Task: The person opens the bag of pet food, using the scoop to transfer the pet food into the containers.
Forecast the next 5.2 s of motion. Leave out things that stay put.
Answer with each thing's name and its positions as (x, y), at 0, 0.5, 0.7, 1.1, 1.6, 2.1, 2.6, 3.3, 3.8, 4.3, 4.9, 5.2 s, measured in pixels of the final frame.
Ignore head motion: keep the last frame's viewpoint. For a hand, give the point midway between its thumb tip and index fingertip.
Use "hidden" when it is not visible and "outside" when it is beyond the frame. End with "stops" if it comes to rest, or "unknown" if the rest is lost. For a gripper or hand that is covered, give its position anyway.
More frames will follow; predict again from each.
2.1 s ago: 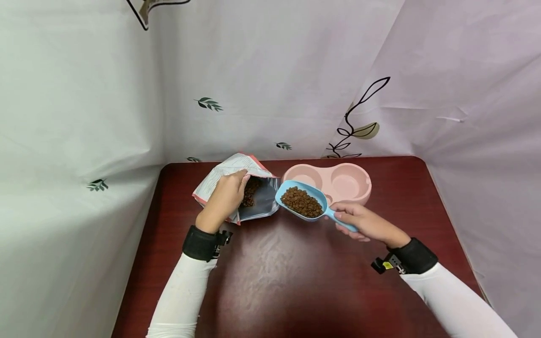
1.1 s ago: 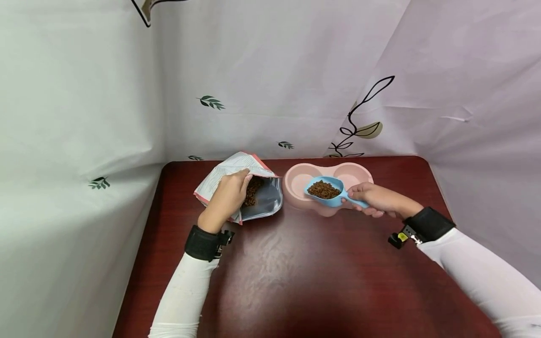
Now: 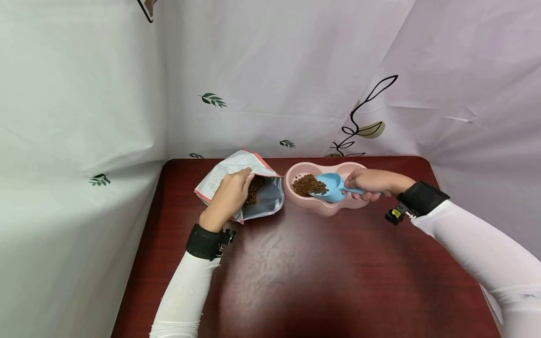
light blue plastic scoop: (333, 188) (336, 182) (335, 180) (321, 191) (307, 204) (289, 206) (274, 200) (265, 199) (260, 199) (257, 199) stops
right hand: (353, 191) (352, 190) (352, 189) (346, 204) (339, 221) (314, 221) (297, 213) (280, 207) (272, 207) (264, 205) (259, 205) (255, 204)

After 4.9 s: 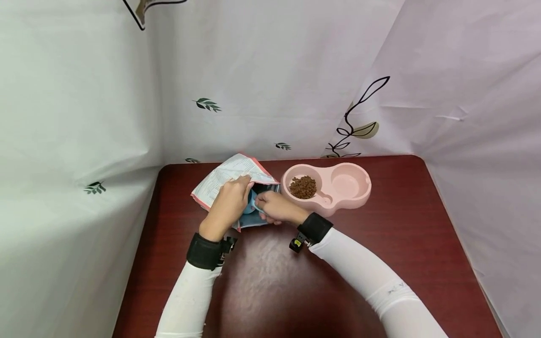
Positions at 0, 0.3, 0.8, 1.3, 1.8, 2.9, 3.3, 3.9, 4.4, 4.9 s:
light blue plastic scoop: (251, 202) (252, 203) (253, 203) (261, 201) (268, 204) (304, 207) (339, 199) (368, 190) (370, 191) (372, 186)
right hand: (256, 208) (252, 207) (255, 209) (272, 214) (284, 218) (332, 225) (365, 216) (392, 201) (393, 198) (391, 190)

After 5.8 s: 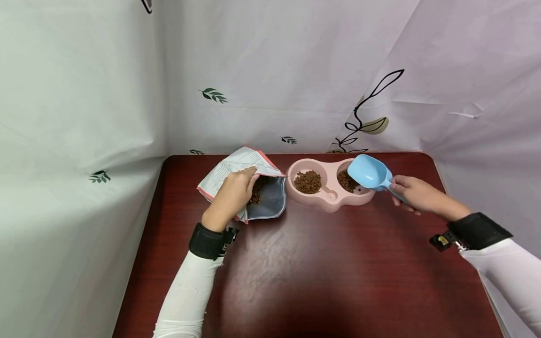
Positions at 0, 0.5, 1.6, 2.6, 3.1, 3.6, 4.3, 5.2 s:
light blue plastic scoop: (374, 175) (374, 179) (384, 212) stops
red and white pet food bag: (243, 184) (243, 184) (244, 185) (245, 186) (245, 186) (245, 190) (244, 191) (248, 206)
left hand: (259, 171) (259, 172) (260, 173) (262, 176) (260, 176) (258, 181) (259, 185) (239, 208)
right hand: (394, 189) (384, 201) (369, 221) (362, 221) (379, 233) (364, 228) (281, 192) (279, 203)

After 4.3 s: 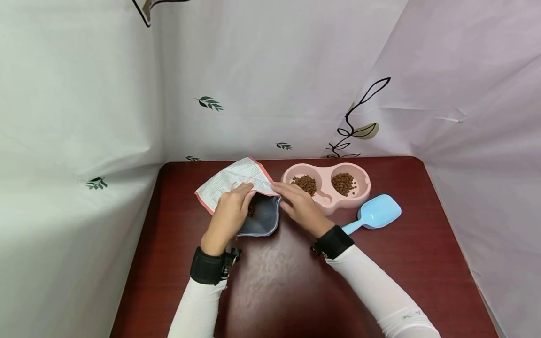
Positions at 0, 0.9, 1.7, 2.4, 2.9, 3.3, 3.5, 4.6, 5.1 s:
red and white pet food bag: (240, 195) (244, 209) (248, 213) (261, 212) stops
left hand: (255, 189) (235, 211) (215, 218) (223, 192) (222, 194) (227, 187) (232, 189) (238, 190) (240, 191)
right hand: (276, 196) (274, 206) (281, 202) (296, 193) (295, 191) (293, 185) (291, 183) (288, 178) (288, 179)

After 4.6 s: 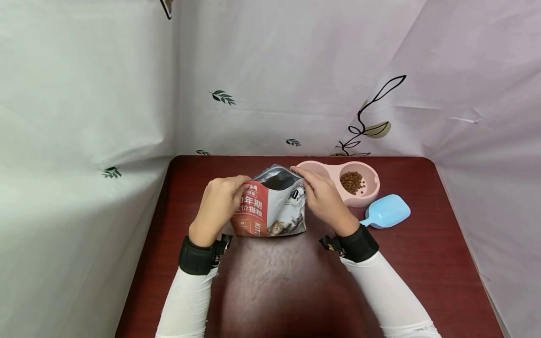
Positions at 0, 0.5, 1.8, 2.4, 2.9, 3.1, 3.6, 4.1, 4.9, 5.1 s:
left hand: (250, 184) (251, 185) (262, 181) (266, 183) (269, 185) (275, 183) stops
right hand: (299, 174) (300, 175) (310, 177) (310, 178) (310, 178) (310, 177) (310, 178) (309, 181) (301, 181) (301, 181)

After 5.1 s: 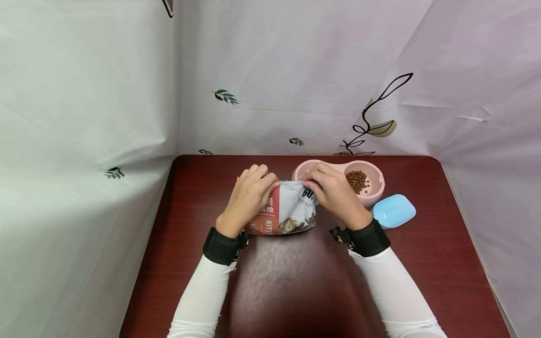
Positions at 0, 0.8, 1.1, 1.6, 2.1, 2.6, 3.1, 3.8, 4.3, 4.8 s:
left hand: (279, 183) (279, 184) (279, 183) (278, 183) (259, 185) (250, 188) (249, 188) (242, 190) stops
right hand: (304, 182) (297, 185) (290, 183) (283, 183) (277, 182) (271, 183) (261, 183) (251, 185) (248, 185) (282, 186)

